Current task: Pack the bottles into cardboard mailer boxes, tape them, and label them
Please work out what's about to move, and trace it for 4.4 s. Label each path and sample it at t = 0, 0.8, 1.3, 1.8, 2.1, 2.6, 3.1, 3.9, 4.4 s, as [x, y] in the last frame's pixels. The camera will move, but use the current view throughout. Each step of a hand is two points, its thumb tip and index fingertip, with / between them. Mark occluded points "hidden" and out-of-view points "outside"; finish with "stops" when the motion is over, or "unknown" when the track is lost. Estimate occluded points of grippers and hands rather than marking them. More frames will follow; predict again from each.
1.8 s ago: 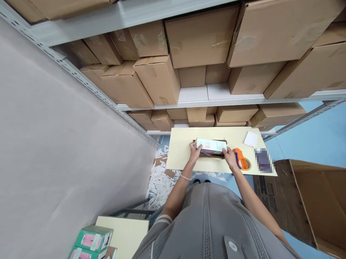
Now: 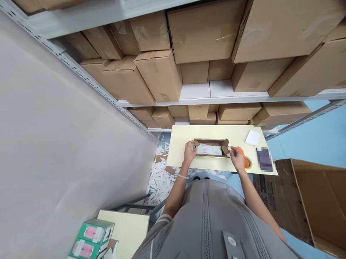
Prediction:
left hand: [196, 149]/[195, 142] [197, 146]/[197, 143] [200, 143]/[198, 138] [203, 155]/[197, 141] [199, 149]/[197, 144] [195, 145]/[195, 142] [196, 146]/[198, 137] [202, 153]/[203, 144] [201, 153]/[203, 144]
right hand: [231, 152]/[230, 147] [226, 154]/[226, 149] [221, 153]/[222, 145] [223, 154]/[222, 146] [225, 147]/[224, 143] [223, 145]/[229, 142] [224, 145]/[229, 145] [235, 155]/[237, 154] [237, 163]/[238, 163]

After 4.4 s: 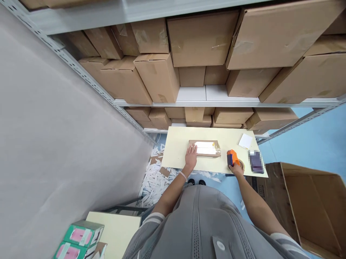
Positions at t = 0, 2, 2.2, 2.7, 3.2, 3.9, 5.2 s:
orange and blue tape dispenser: [234, 160] [205, 142] [216, 141] [219, 141] [221, 141] [231, 138] [209, 144]
right hand: [230, 165]/[231, 165] [208, 141]/[215, 145] [216, 137]/[224, 142] [218, 137]/[226, 142] [220, 135]/[228, 140] [232, 131]/[237, 137] [210, 141]/[218, 143]

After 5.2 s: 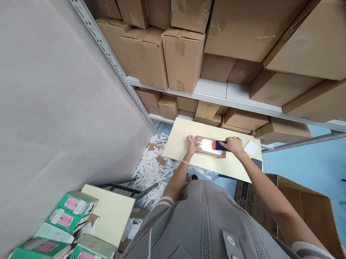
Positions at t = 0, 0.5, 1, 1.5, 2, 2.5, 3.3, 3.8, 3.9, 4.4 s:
orange and blue tape dispenser: [221, 145] [220, 145] [220, 145] [221, 145] [225, 147] [242, 151] [233, 152] [223, 156] [223, 156] [220, 157]
left hand: [200, 144]/[194, 139] [191, 141]/[191, 143] [194, 144]/[192, 146] [212, 154]/[212, 143] [211, 154]/[214, 145] [211, 153]/[214, 144] [201, 149]/[192, 138] [196, 138]/[189, 133] [198, 143]/[195, 134] [203, 153]/[205, 141]
right hand: [220, 142]/[226, 145] [219, 141]/[226, 144] [219, 141]/[225, 145] [220, 141]/[225, 144] [233, 150]/[222, 142] [248, 155]/[241, 146] [235, 154]/[230, 147] [228, 159]/[227, 152] [225, 158]/[228, 154] [221, 161]/[223, 156]

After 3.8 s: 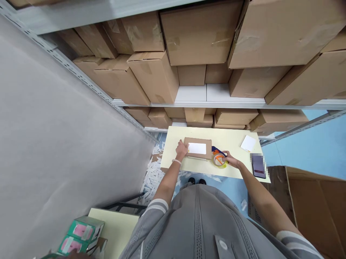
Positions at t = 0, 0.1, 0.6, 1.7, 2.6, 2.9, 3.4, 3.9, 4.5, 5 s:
brown cardboard mailer box: [198, 148] [198, 148] [198, 149] [205, 143] [206, 145] [204, 142] stops
orange and blue tape dispenser: [219, 157] [219, 157] [217, 159] hidden [222, 162] [220, 158] [226, 147] [223, 149] [221, 145] [222, 151]
left hand: [188, 144]/[181, 140] [191, 148]/[187, 140] [197, 158]/[198, 145] [208, 153]/[203, 141] [199, 161]/[205, 147] [205, 160]/[207, 146] [204, 161]/[208, 147] unknown

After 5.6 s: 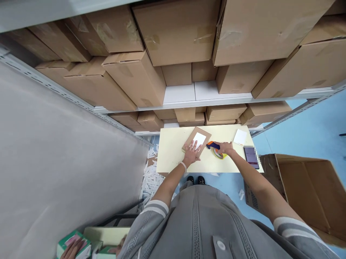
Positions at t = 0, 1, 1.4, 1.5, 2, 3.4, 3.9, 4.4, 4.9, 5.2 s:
orange and blue tape dispenser: [217, 149] [217, 146] [215, 149] [214, 150] [223, 153] [221, 157] stops

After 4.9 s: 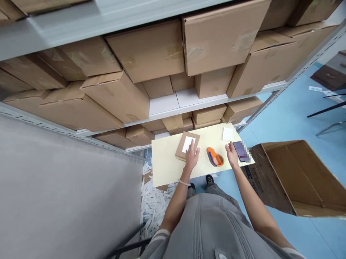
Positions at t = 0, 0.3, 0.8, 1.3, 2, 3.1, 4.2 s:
white shipping label: [228, 134] [228, 134] [227, 133] [228, 136] [232, 133] [254, 129] [202, 125]
left hand: [199, 148]/[193, 140] [213, 138]/[206, 131] [222, 147]/[216, 140] [219, 148]/[215, 142] [228, 137]/[225, 128] [224, 136]/[224, 133] [204, 138]/[205, 134]
right hand: [226, 145]/[230, 142] [230, 134]/[235, 130] [229, 143]/[226, 137] [231, 143]/[227, 143] [240, 126]/[237, 128] [266, 125]/[265, 126] [207, 141]/[201, 135]

